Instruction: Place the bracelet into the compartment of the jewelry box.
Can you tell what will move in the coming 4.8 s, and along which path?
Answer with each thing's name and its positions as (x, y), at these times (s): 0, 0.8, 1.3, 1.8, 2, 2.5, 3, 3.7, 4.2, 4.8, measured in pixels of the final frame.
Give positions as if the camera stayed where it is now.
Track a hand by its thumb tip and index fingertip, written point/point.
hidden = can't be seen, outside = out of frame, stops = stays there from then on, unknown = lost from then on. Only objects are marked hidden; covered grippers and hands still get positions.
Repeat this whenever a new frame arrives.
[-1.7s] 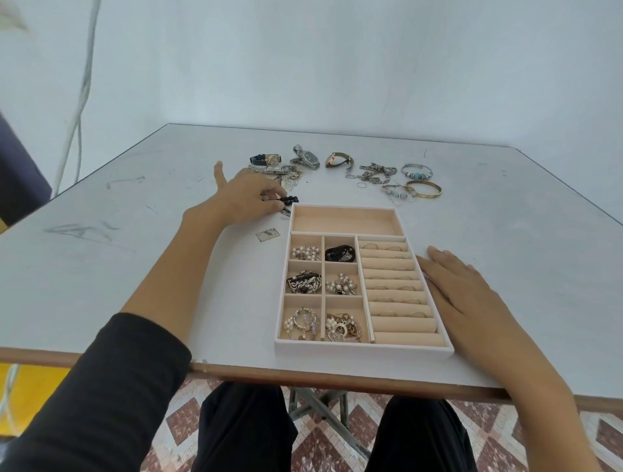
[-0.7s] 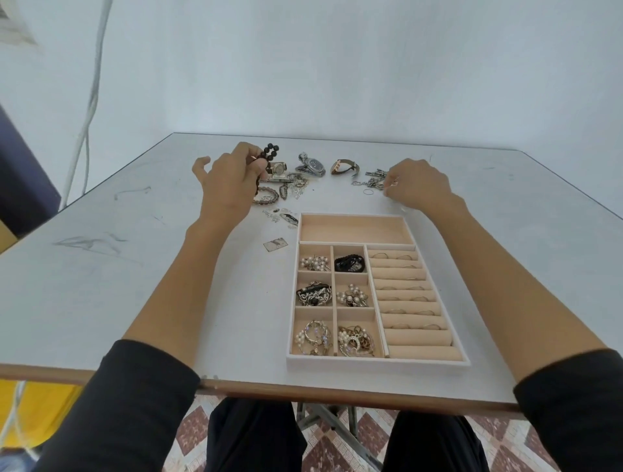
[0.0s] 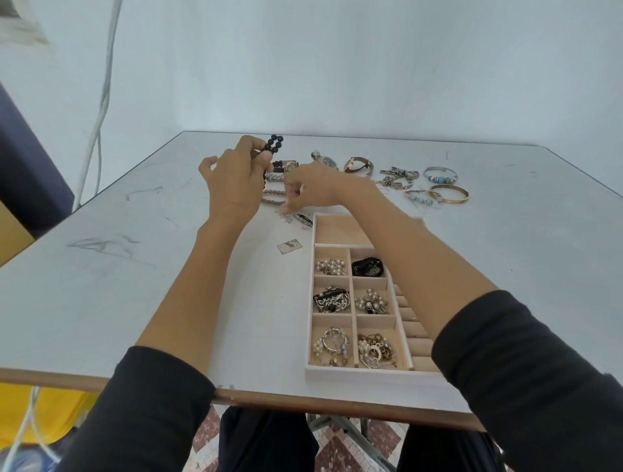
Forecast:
black bead bracelet: (270, 156) (281, 163) (307, 171) (312, 171) (311, 172) stops
gray-brown bead bracelet: (274, 198) (345, 168) (370, 211) (345, 244) (341, 257) (332, 255) (331, 265) (331, 267) (333, 269) (345, 270)
left hand: (257, 147)/(262, 148) (279, 153)/(282, 154) (309, 163)/(316, 163) (316, 165)/(321, 163) (315, 165)/(319, 162) (317, 167)/(321, 163) stops
right hand: (280, 210)/(293, 201) (353, 161)/(350, 148) (375, 189)/(373, 174) (350, 224)/(343, 211) (341, 242)/(335, 230) (342, 258)/(320, 253) (338, 257)/(320, 250) (326, 266)/(312, 261) (335, 260)/(315, 260) (474, 277)/(449, 256)

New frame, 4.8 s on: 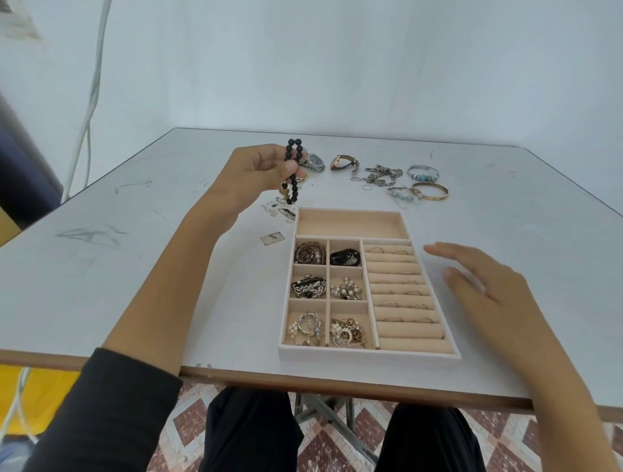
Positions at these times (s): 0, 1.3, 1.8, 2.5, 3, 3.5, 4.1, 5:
black bead bracelet: (292, 170) (309, 285) (308, 289) (311, 302) (313, 303) (307, 312) (307, 317) (306, 322)
left hand: (295, 164)/(302, 157) (321, 286)/(328, 273) (318, 280)/(328, 268) (314, 316)/(335, 301) (342, 314)/(335, 300) (324, 335)/(324, 319) (318, 337)/(321, 328) (323, 330)/(338, 310)
right hand: (444, 267)/(420, 246) (431, 279)/(412, 256) stops

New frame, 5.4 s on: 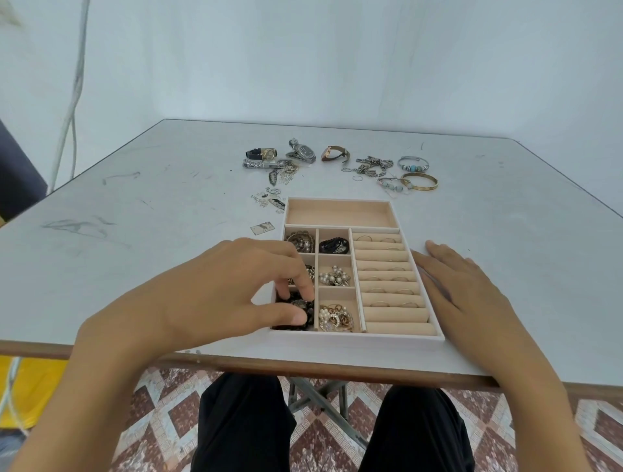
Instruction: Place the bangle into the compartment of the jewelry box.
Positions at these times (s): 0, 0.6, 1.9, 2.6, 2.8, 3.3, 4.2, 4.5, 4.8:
small silver earring: (346, 169) (346, 169) (346, 169) (347, 168) (344, 173) (340, 167) (351, 238) (340, 266) (337, 273)
thin metal ring: (357, 178) (357, 178) (357, 178) (357, 178) (362, 179) (366, 182) (380, 216) (383, 228) (383, 231)
left hand: (314, 313)/(317, 303) (319, 326)/(316, 315) (308, 189)/(314, 186) (335, 168)/(344, 167) (335, 172)/(341, 171) (335, 168)/(334, 167) (354, 244)/(352, 237) (342, 269)/(341, 265) (341, 262)/(346, 254)
right hand: (419, 271)/(401, 244) (417, 265)/(400, 243) (396, 203)/(393, 208) (364, 177)/(361, 174) (366, 182)/(366, 180) (365, 187)/(366, 179) (378, 215)/(383, 211) (383, 224)/(387, 220) (381, 228)/(386, 222)

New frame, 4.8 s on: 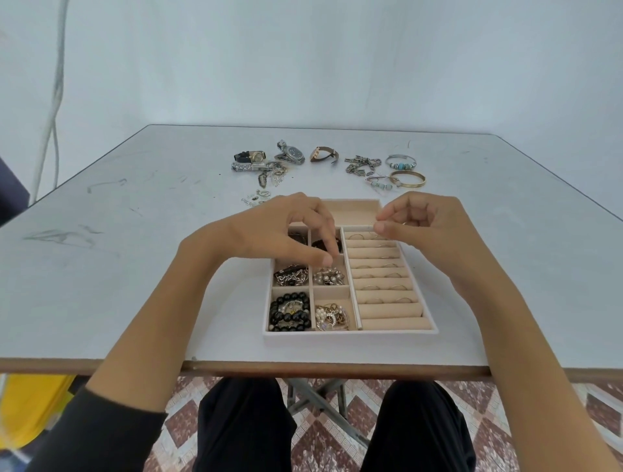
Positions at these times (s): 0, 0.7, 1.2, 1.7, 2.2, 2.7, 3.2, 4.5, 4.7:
thin metal ring: (375, 229) (402, 300) (403, 315) stops
left hand: (335, 261)/(339, 253) (264, 230)/(248, 205) (263, 230)/(248, 204) (264, 231)/(249, 205) (264, 230)/(249, 205) (265, 231)/(252, 209) (271, 191)/(266, 190) (269, 189)/(263, 187) (268, 188)/(263, 186)
right hand: (373, 226)/(377, 220) (404, 302)/(408, 299) (403, 314)/(407, 312) (403, 295)/(407, 296) (403, 304)/(404, 300) (404, 300)/(403, 298) (415, 275)/(411, 278) (302, 160)/(296, 163) (304, 156)/(302, 159)

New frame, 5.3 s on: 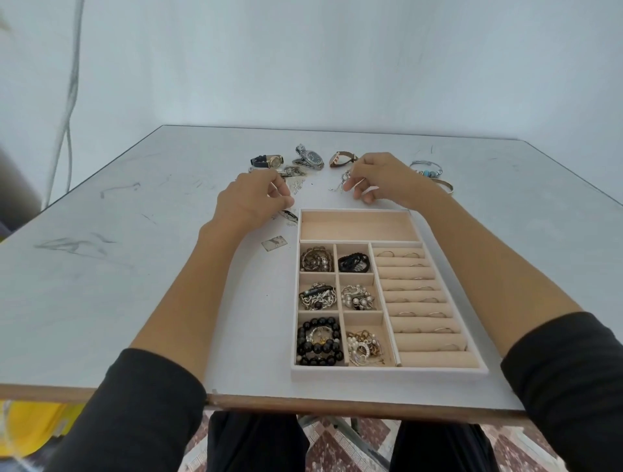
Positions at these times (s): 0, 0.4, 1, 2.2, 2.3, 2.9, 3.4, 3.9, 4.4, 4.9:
silver hoop earring: (290, 201) (292, 202) (316, 185) (318, 208) (318, 208) (316, 211) (328, 215) (353, 288) (368, 335) (368, 337)
small metallic earring: (341, 186) (359, 160) (349, 170) (355, 276) (355, 279) (351, 287) (355, 295) hidden hidden hidden
left hand: (292, 198)/(286, 196) (293, 198)/(287, 195) (318, 185)/(311, 182) (321, 203)/(319, 197) (322, 204)/(319, 196) (321, 206)/(318, 198) (330, 215)/(326, 209) (372, 283)/(365, 275) (383, 332)/(384, 323) (386, 337)/(387, 321)
right hand: (353, 175)/(353, 176) (366, 160)/(364, 160) (352, 168)/(351, 160) (359, 282)/(351, 273) (355, 283)/(350, 276) (352, 291)/(344, 281) (439, 252)/(424, 234) (463, 295)/(439, 259) stops

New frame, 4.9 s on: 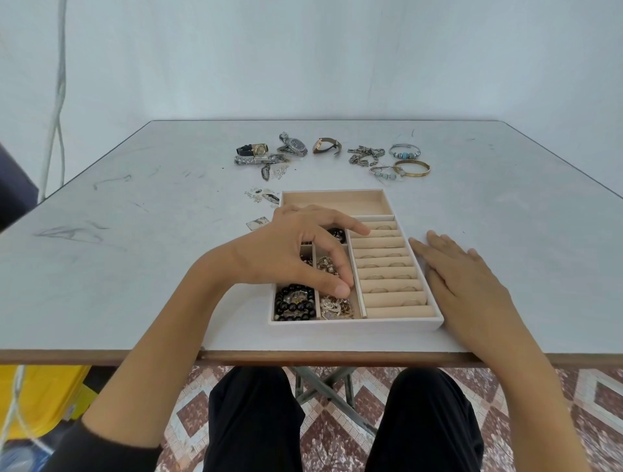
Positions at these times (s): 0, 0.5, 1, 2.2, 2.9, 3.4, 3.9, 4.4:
thin wire ring: hidden hidden hidden (374, 173) (373, 178) (364, 158) (377, 275) (375, 303)
left hand: (352, 295)/(355, 282) (340, 241)/(345, 231) (258, 182)/(265, 169) (259, 186)/(265, 183) (271, 191)/(265, 173) stops
right hand: (429, 261)/(408, 231) (427, 257)/(407, 231) (418, 219)/(406, 219) (383, 175)/(376, 171) (379, 174)/(385, 172) (363, 158)/(365, 146) (375, 281)/(377, 263) (375, 312)/(374, 299)

